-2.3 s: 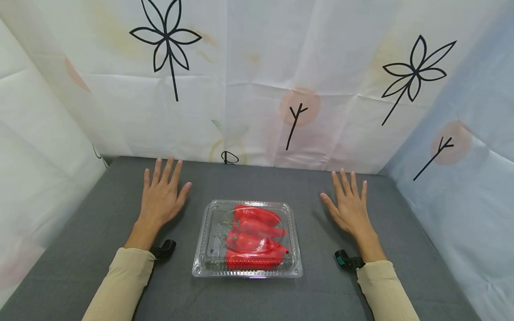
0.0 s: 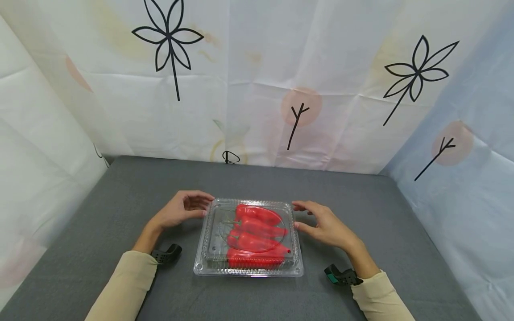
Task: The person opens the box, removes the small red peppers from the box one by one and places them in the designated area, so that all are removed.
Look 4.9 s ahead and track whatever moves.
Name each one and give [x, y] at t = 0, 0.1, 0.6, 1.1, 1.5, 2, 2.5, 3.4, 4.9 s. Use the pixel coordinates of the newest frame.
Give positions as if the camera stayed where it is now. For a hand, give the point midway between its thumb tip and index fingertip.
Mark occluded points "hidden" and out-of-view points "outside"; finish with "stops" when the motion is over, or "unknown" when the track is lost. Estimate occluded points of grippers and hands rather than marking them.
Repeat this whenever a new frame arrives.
clear plastic clamshell box: [249, 237] [249, 237] [249, 233] [244, 229] [241, 225] [241, 220] [241, 220] [240, 216] [237, 217]
left hand: [208, 208] [209, 208] [212, 207] [208, 201] [205, 198] stops
right hand: [292, 216] [292, 216] [292, 215] [296, 226] [289, 245] [286, 244] [287, 241] [283, 233] [281, 239]

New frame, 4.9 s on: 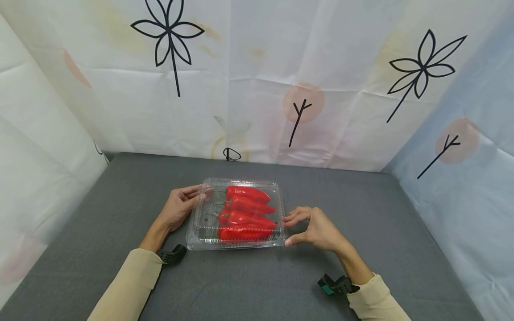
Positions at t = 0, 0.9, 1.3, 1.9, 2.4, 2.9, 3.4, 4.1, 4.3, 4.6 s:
clear plastic clamshell box: [238, 215] [237, 214] [235, 213] [239, 218] [247, 226] [251, 231] [253, 233] stops
left hand: [204, 192] [201, 191] [200, 190] [204, 193] [213, 202] [217, 203] [217, 206] stops
right hand: [282, 237] [282, 243] [280, 238] [290, 228] [303, 214] [311, 199] [309, 178] [301, 170] [299, 170] [296, 172]

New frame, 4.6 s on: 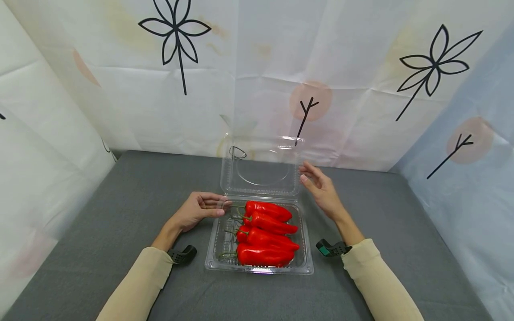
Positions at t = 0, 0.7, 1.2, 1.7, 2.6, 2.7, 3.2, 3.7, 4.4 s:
right hand: [303, 171] [299, 176] [297, 181] [298, 185] [282, 213] [281, 215] [276, 220] [272, 227] [269, 230]

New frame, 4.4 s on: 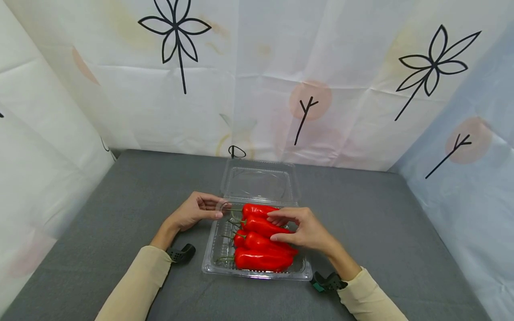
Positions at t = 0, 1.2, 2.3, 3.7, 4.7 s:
small red pepper: [268, 228] [269, 225] [270, 224] [273, 219] [286, 201]
right hand: [268, 230] [269, 227] [268, 226] [273, 219] [290, 206]

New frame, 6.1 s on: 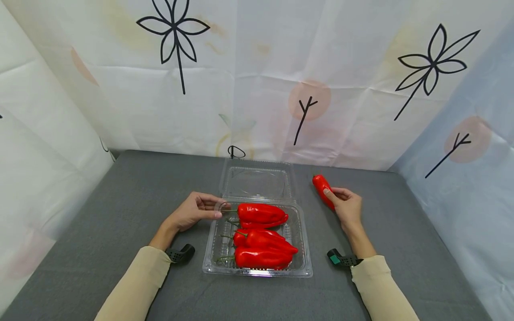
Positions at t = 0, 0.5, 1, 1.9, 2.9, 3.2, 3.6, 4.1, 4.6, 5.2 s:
small red pepper: [325, 192] [322, 193] [321, 193] [317, 196] stops
right hand: [327, 190] [325, 189] [323, 192] [318, 194] [318, 191] [320, 189] [313, 189] [296, 196] [281, 208] [268, 213]

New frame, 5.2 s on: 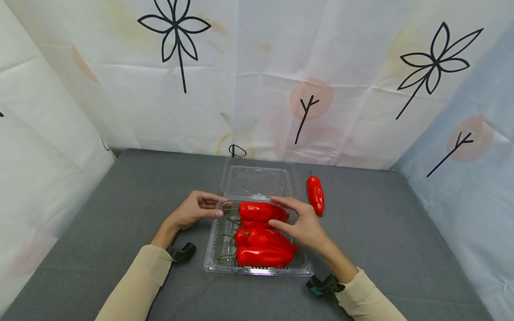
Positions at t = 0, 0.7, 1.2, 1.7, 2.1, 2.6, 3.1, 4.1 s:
small red pepper: [263, 212] [263, 212] [263, 213] [263, 214] [264, 215] [264, 214] [271, 202] [299, 186]
right hand: [270, 212] [267, 214] [263, 215] [264, 216] [262, 218] [262, 217] [272, 206] [300, 189]

